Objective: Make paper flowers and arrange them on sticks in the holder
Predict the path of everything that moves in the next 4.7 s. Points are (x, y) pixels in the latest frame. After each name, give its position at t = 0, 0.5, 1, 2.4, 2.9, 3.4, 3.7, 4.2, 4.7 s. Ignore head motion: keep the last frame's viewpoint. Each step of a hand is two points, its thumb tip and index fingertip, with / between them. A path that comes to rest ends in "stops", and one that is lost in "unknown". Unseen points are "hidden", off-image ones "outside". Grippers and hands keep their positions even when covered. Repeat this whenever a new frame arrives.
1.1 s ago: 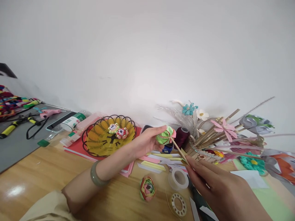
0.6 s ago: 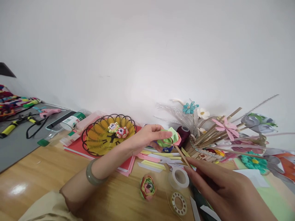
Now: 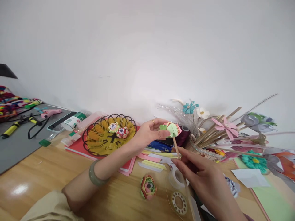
green and pink paper flower: (171, 130) (179, 128) (172, 132) (164, 133) (165, 132) (167, 134) (167, 135) (164, 133) (163, 131)
wooden stick: (182, 167) (182, 174) (184, 183) (169, 186) (171, 188) (174, 191) (174, 193) (173, 192) (171, 189)
orange and grey paper flower on a stick: (282, 163) (282, 163) (282, 163) hidden hidden hidden hidden hidden outside
left hand: (173, 132)/(170, 124) (182, 147)/(183, 141) (180, 145)/(174, 119) (172, 137)/(172, 134) (172, 137)/(173, 134) (171, 139)/(174, 137) (171, 140)/(174, 136) (170, 136)/(172, 134) (170, 135)/(171, 133)
right hand: (175, 158)/(169, 151) (176, 153)/(174, 156) (172, 159)/(170, 163) unknown

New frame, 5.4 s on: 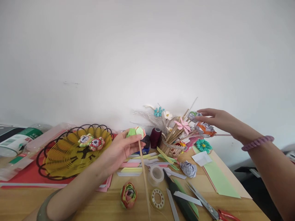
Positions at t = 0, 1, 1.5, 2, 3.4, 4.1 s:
green and pink paper flower: (136, 133) (136, 132) (137, 132) (136, 131) (129, 132) (129, 132)
wooden stick: (145, 178) (144, 172) (144, 173) (146, 174) (150, 155) (149, 155)
green and grey paper flower on a stick: (195, 115) (207, 101) (203, 106) (196, 113) stops
left hand: (143, 135)/(143, 133) (142, 134)/(143, 132) (142, 134)/(142, 132) (140, 131)/(143, 131) (131, 121)/(136, 130) (129, 121)/(136, 130)
right hand: (196, 116)/(197, 114) (202, 94)/(209, 102) unknown

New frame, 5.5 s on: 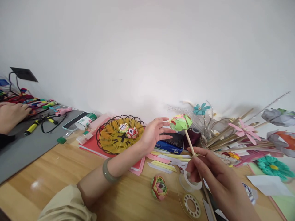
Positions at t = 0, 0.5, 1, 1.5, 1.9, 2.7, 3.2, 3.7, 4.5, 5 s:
green and pink paper flower: (180, 123) (190, 125) (179, 124) (173, 123) (149, 167) (122, 183) (122, 183) (122, 183) (135, 171) (137, 153)
wooden stick: (199, 172) (189, 176) (189, 176) (194, 173) (185, 175) (154, 172) (149, 175) (146, 172) (100, 158) (95, 185)
left hand: (165, 120)/(171, 120) (186, 133)/(190, 130) (172, 121)/(180, 127) (169, 119)/(176, 126) (153, 168)/(151, 155) (116, 154)/(122, 143) (130, 151)/(134, 148) (141, 123)/(142, 122) (128, 120)/(130, 122) (137, 134)/(136, 152)
right hand: (192, 156)/(184, 151) (186, 159)/(180, 163) (184, 162)/(180, 165) (188, 162)/(184, 168) (181, 167)/(176, 172) (150, 164)/(148, 174) (142, 165)/(148, 170) (141, 167)/(140, 174) (135, 177)/(133, 163) (136, 162)/(140, 143)

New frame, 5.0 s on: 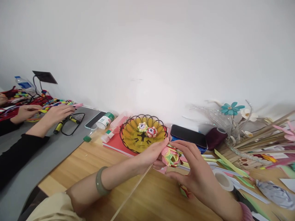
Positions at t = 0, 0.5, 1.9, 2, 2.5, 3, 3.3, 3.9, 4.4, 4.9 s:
green and pink paper flower: (171, 157) (172, 162) (171, 167) (171, 167) (169, 164) stops
wooden stick: (137, 186) (143, 192) (48, 191) (41, 191) (106, 160) (95, 155) (100, 145) (104, 118) (104, 111) (82, 113)
pink hot glue gun: (77, 105) (77, 105) (86, 146) (87, 149) (138, 127) (141, 119) (141, 120) (148, 116) (144, 117) (147, 115)
small blue glue gun stand: hidden (82, 133) (87, 135) (87, 135) (136, 110) (127, 104) (133, 104) (130, 101) (122, 106) (98, 102)
right hand: (170, 165)/(172, 146) (174, 152)/(172, 152) (179, 179)/(174, 182) (180, 175)/(175, 176) (119, 139)/(118, 128) (127, 127)/(128, 134) (124, 124)/(127, 119) (132, 122)/(132, 116) (125, 120)/(125, 121) (129, 118)/(130, 119)

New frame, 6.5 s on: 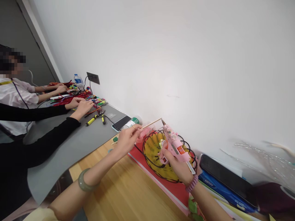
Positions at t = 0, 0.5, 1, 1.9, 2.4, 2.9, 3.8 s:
wooden stick: (137, 131) (138, 131) (138, 132) (136, 129) (85, 108) (79, 125) outside
pink hot glue gun: (175, 143) (177, 144) (178, 145) (174, 144) (113, 132) (85, 146) (107, 177)
left hand: (141, 129)/(143, 131) (141, 130)/(144, 133) (142, 130)/(144, 134) (139, 126)/(142, 132) (87, 107)/(94, 109) (79, 127)/(85, 126) outside
right hand: (160, 147)/(165, 152) (160, 146)/(166, 150) (161, 146)/(166, 152) (160, 146)/(161, 149) (114, 141)/(118, 134) (85, 152)/(90, 145) outside

